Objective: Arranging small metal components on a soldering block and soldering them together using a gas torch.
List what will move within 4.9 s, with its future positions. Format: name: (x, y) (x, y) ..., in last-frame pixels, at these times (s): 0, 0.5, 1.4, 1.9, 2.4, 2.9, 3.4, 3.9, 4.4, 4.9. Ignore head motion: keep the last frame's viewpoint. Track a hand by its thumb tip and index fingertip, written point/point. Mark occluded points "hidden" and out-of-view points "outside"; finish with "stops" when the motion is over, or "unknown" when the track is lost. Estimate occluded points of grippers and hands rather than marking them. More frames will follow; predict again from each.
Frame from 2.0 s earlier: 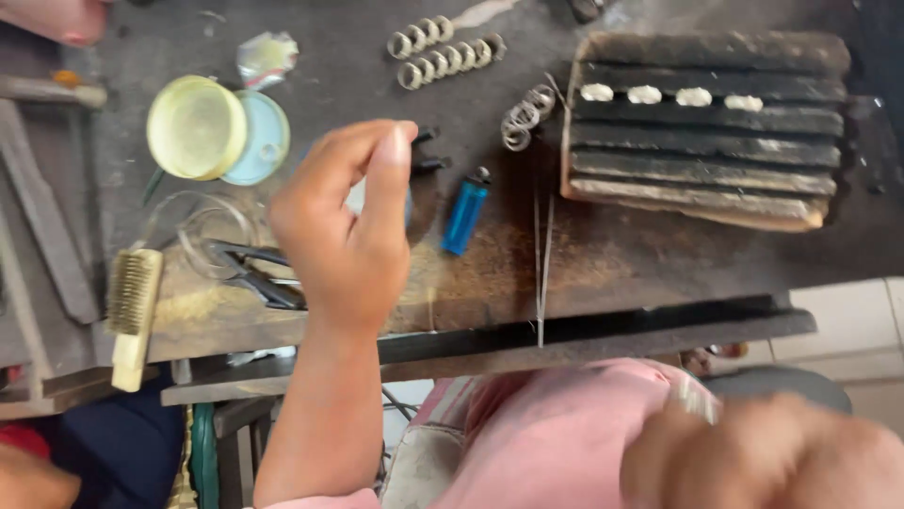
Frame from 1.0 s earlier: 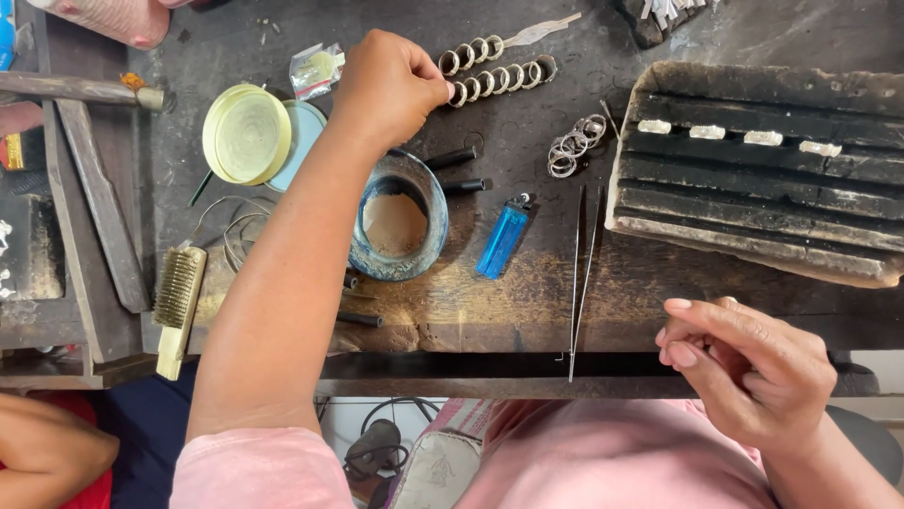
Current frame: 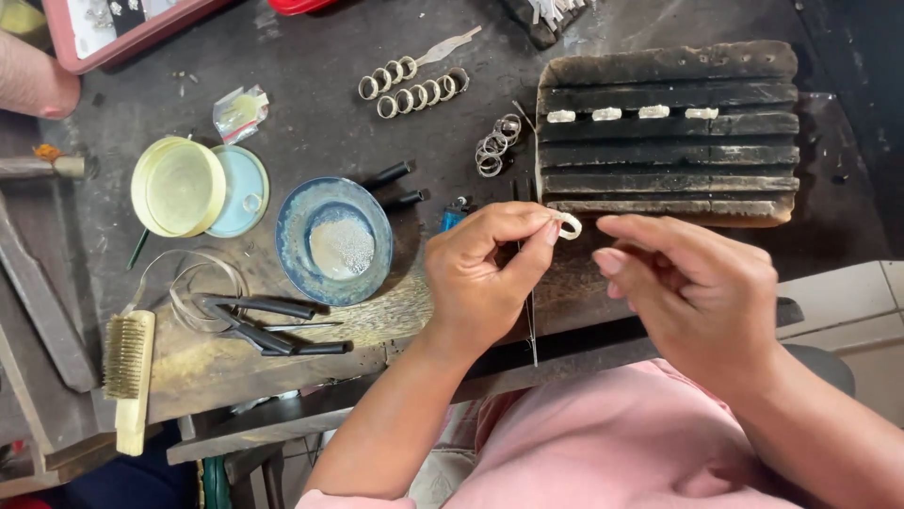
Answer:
silver ring: (566, 225) (573, 230) (748, 105) (745, 108) (744, 111) (750, 112) (755, 112) (755, 112) (743, 113) (744, 113)
right hand: (604, 253)/(606, 230) (578, 246)/(583, 237) (771, 105)/(766, 99) (768, 108)/(765, 104) (766, 116)/(784, 132) (769, 119)/(795, 127) (839, 119)/(824, 125) (789, 127)/(790, 119) (766, 117)/(755, 109) (766, 117)/(766, 111)

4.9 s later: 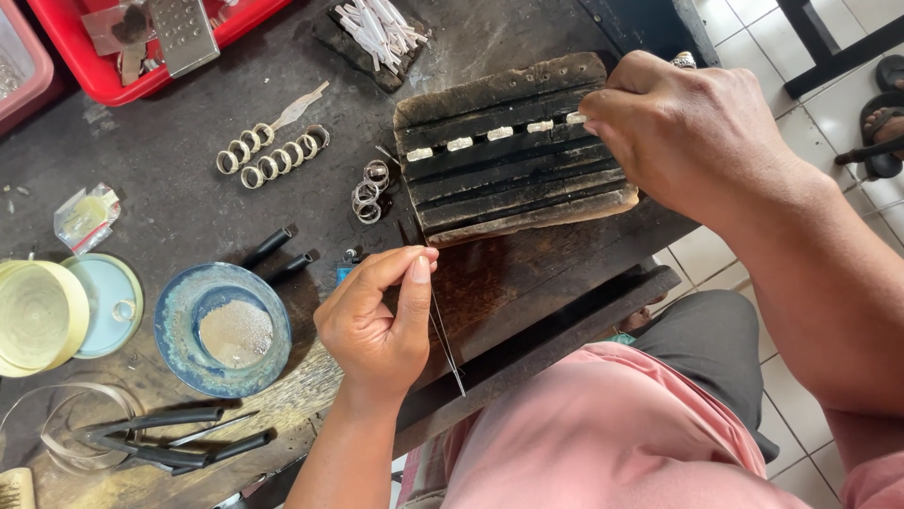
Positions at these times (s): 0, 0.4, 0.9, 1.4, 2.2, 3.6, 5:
blue lighter: (346, 270) (346, 270) (346, 270) (346, 270) (346, 270) (506, 357) (542, 363)
left hand: (416, 259)/(427, 258) (417, 258)/(428, 257) (418, 256)/(429, 255) (424, 261)/(436, 264) (485, 378)/(438, 354) (515, 369)/(501, 340) (559, 370)/(547, 340)
right hand: (594, 117)/(594, 113) (595, 121)/(597, 109) (636, 98)/(620, 98) (609, 240)/(668, 268) (544, 322)/(528, 311) unknown

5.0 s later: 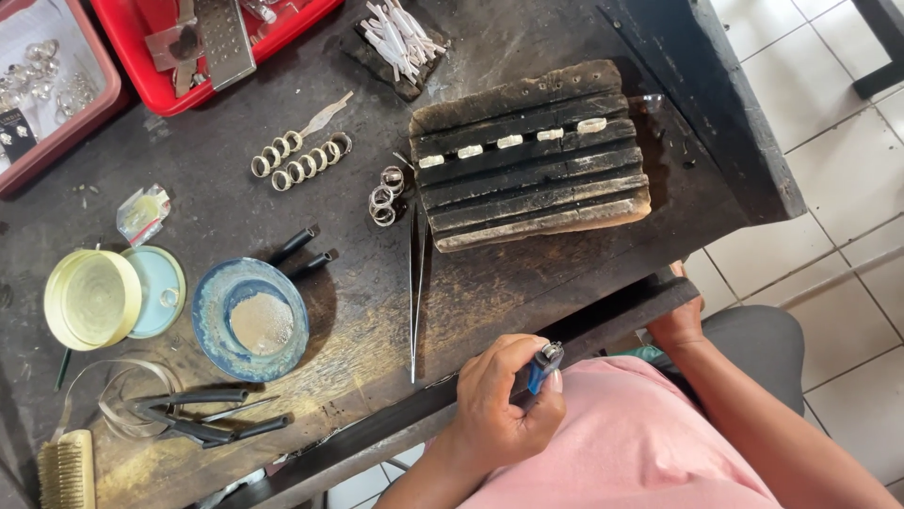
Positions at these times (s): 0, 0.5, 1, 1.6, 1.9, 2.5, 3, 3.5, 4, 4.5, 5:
blue lighter: (542, 368) (535, 371) (537, 361) (544, 369) (544, 374) (686, 361) (684, 353) (671, 318) (623, 269) (620, 267) (662, 341)
brass gas torch with curved neck: hidden (764, 296) (888, 324) (805, 294) (798, 299) (774, 322) (764, 315) (739, 300) (741, 343) (716, 344) (766, 329)
left hand: (555, 375)/(543, 345) (548, 377)/(537, 347) (550, 372)/(537, 342) (558, 375)/(546, 342) (563, 381)/(558, 355) (753, 385)/(766, 344) (751, 382)/(759, 359) (742, 337)/(732, 331) (626, 244)/(655, 231) (580, 204)/(670, 267) (612, 275)/(717, 344)
right hand: (651, 268)/(656, 265) (703, 299)/(702, 306) (778, 356)/(819, 337) (749, 383)/(747, 347) (757, 389)/(755, 359) (766, 405)/(748, 391) (756, 406)/(738, 394) (736, 366)/(745, 351) (727, 384)/(724, 372) (712, 392)/(716, 366) (746, 372)/(752, 353)

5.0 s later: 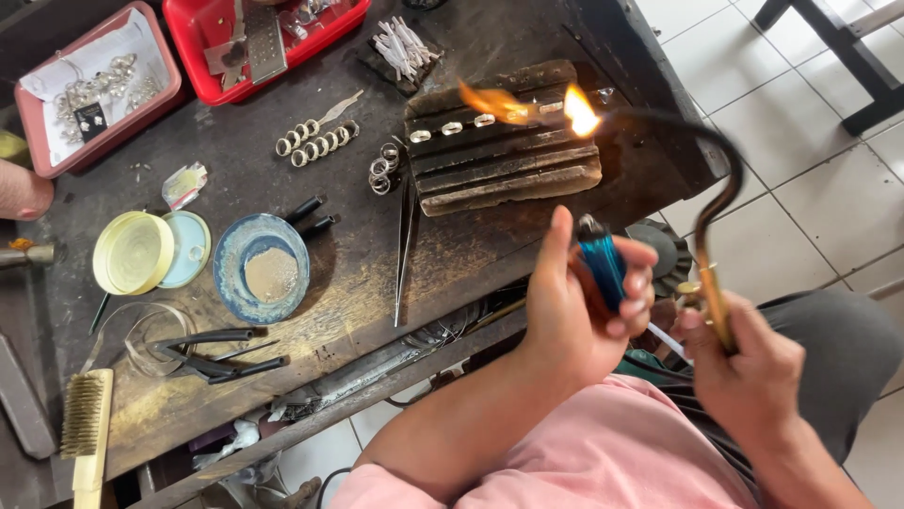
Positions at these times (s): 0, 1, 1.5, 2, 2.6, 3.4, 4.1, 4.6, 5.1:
blue lighter: (602, 263) (488, 248) (465, 248) stops
brass gas torch with curved neck: (708, 276) (729, 241) (719, 240) (727, 236) (782, 231) (785, 240) (747, 241) (763, 254) (736, 260)
left hand: (561, 210)/(642, 256) (469, 270)/(467, 231) (641, 265)/(653, 222) (695, 264)/(724, 250) (657, 293)/(675, 244) (487, 330)/(491, 321) (531, 385)/(526, 382) (521, 382)/(521, 381) (524, 370)/(524, 367)
right hand: (691, 314)/(698, 299) (730, 291)/(740, 270) (717, 289)/(728, 274) (721, 289)/(727, 287) (756, 283)/(754, 273) (759, 267)/(769, 265) (727, 267)/(745, 261) (729, 274)/(746, 263) (709, 282)/(726, 279)

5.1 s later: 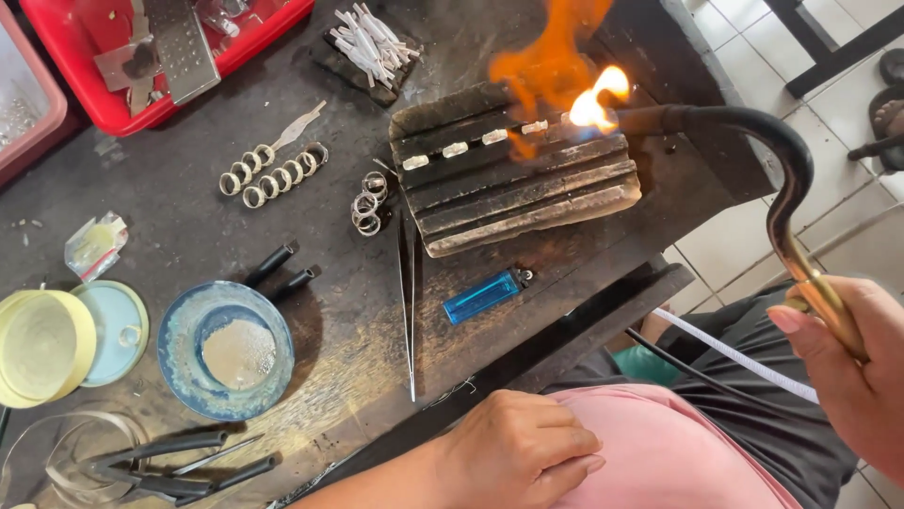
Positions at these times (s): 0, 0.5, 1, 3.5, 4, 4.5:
brass gas torch with curved neck: (811, 286) (839, 267) (821, 263) (842, 252) (828, 192) (814, 134)
right hand: (784, 314)/(795, 306) (809, 299)/(815, 278) (797, 292)/(810, 275) (817, 289)/(813, 282) unknown

